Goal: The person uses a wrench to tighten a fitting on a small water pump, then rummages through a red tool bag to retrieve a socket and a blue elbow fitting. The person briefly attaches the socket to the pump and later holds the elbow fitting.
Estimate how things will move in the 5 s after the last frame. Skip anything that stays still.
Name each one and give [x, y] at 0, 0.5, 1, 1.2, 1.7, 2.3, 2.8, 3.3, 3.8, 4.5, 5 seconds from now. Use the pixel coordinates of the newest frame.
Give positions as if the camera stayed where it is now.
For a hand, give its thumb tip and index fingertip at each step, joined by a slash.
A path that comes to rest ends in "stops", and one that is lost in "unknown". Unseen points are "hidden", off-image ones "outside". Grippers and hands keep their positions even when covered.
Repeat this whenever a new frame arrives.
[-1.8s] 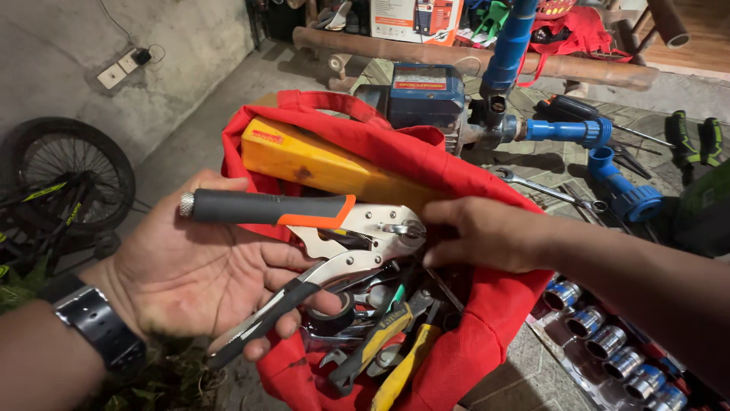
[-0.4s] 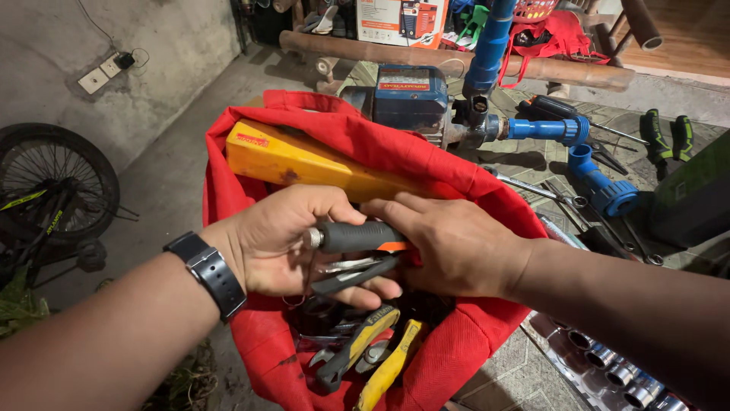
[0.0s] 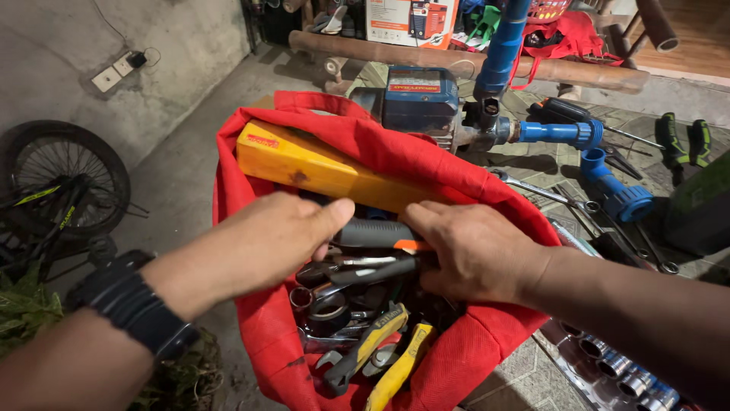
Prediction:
locking pliers with black and orange grip: [382, 245] [393, 245] [369, 273] [363, 260] [363, 260] [363, 260] [363, 260] [363, 260] hidden hidden hidden
long yellow plastic case: [336, 174] [336, 174] [336, 174] [330, 168] [332, 176] [372, 322] [390, 313] stops
blue threaded elbow fitting: hidden hidden [319, 209] [319, 209] [319, 209] [319, 209] [319, 209] [319, 209] [319, 209] [319, 209] [318, 225]
orange and gray handled pliers: hidden hidden hidden hidden hidden [340, 191] [336, 213] [331, 235] [298, 292] stops
gray rubber strap: hidden hidden [331, 228] [331, 228] [331, 228] [331, 228] [331, 228] [342, 247] [329, 251] [350, 272] [350, 272]
left hand: [352, 209]/[310, 260] [351, 233]/[335, 242] [306, 225]/[310, 225] [301, 247]/[303, 247] [237, 159]/[254, 160] [285, 137]/[288, 118] [345, 207]/[384, 184] [318, 244]/[312, 231] [303, 246]/[292, 243] [314, 260]/[291, 260] [295, 219]/[298, 230]
right hand: [425, 281]/[411, 233] [434, 292]/[410, 251] [422, 303]/[371, 243] [408, 202]/[390, 174] [385, 215]/[379, 170] [469, 300]/[403, 249] [454, 166]/[424, 139] [488, 169]/[449, 159] [397, 180]/[378, 182] [394, 229]/[392, 225] [386, 247]/[377, 229]

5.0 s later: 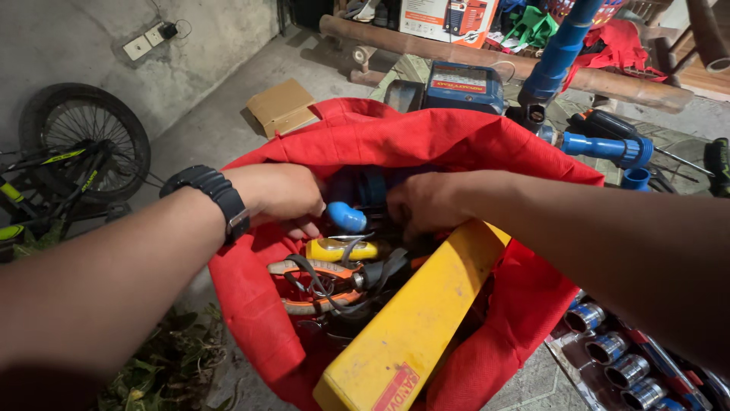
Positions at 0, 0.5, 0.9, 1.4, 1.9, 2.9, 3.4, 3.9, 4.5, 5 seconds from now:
red fabric tool bag: [399, 260] [399, 260] [399, 260] [399, 260] [399, 260] [399, 260] [399, 260] [415, 236] stops
blue threaded elbow fitting: [346, 216] [347, 213] [354, 205] [367, 151] [370, 145] [376, 151] [370, 152] [383, 188] [377, 217] [447, 197]
gray rubber strap: [376, 274] [372, 260] [385, 245] [391, 250] [377, 250] [374, 246] [387, 237] [412, 267] stops
left hand: [321, 207]/[322, 219] [324, 192]/[350, 171] [346, 222]/[353, 175] [358, 149]/[343, 150] [361, 161]/[346, 179] [373, 138]/[355, 158] [377, 134]/[367, 182] [380, 208]/[364, 181] [373, 250]/[370, 208] [438, 260]/[439, 206]
right hand: [411, 246]/[402, 226] [408, 244]/[393, 231] [418, 243]/[400, 236] [415, 254]/[389, 250] [390, 268]/[391, 264] [394, 273]/[385, 263] [405, 238]/[390, 218] [473, 107]/[453, 74] [446, 158]/[432, 132] [429, 145]/[398, 174]

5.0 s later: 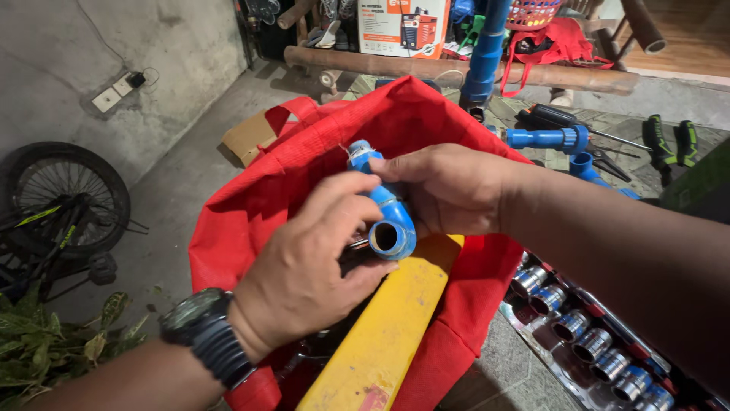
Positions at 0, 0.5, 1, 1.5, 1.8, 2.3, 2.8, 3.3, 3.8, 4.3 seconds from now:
blue threaded elbow fitting: [384, 205] [420, 195] [455, 164] [480, 166] [513, 153] [571, 99] [575, 83] [553, 40] outside [610, 7]
left hand: [390, 263]/[381, 214] [382, 239]/[386, 205] [381, 196]/[401, 172] [422, 209]/[435, 184] [461, 206]/[471, 182] [472, 124]/[472, 113] [500, 46]/[504, 45] [446, 70]/[458, 79] [461, 71]/[475, 82] [528, 80]/[543, 94]
right hand: [375, 160]/[353, 189] [421, 147]/[410, 173] [496, 154]/[473, 115] [507, 162]/[483, 134] [525, 167]/[499, 125] [579, 132]/[562, 74] [588, 121]/[581, 59] [617, 78]/[598, 57] outside outside

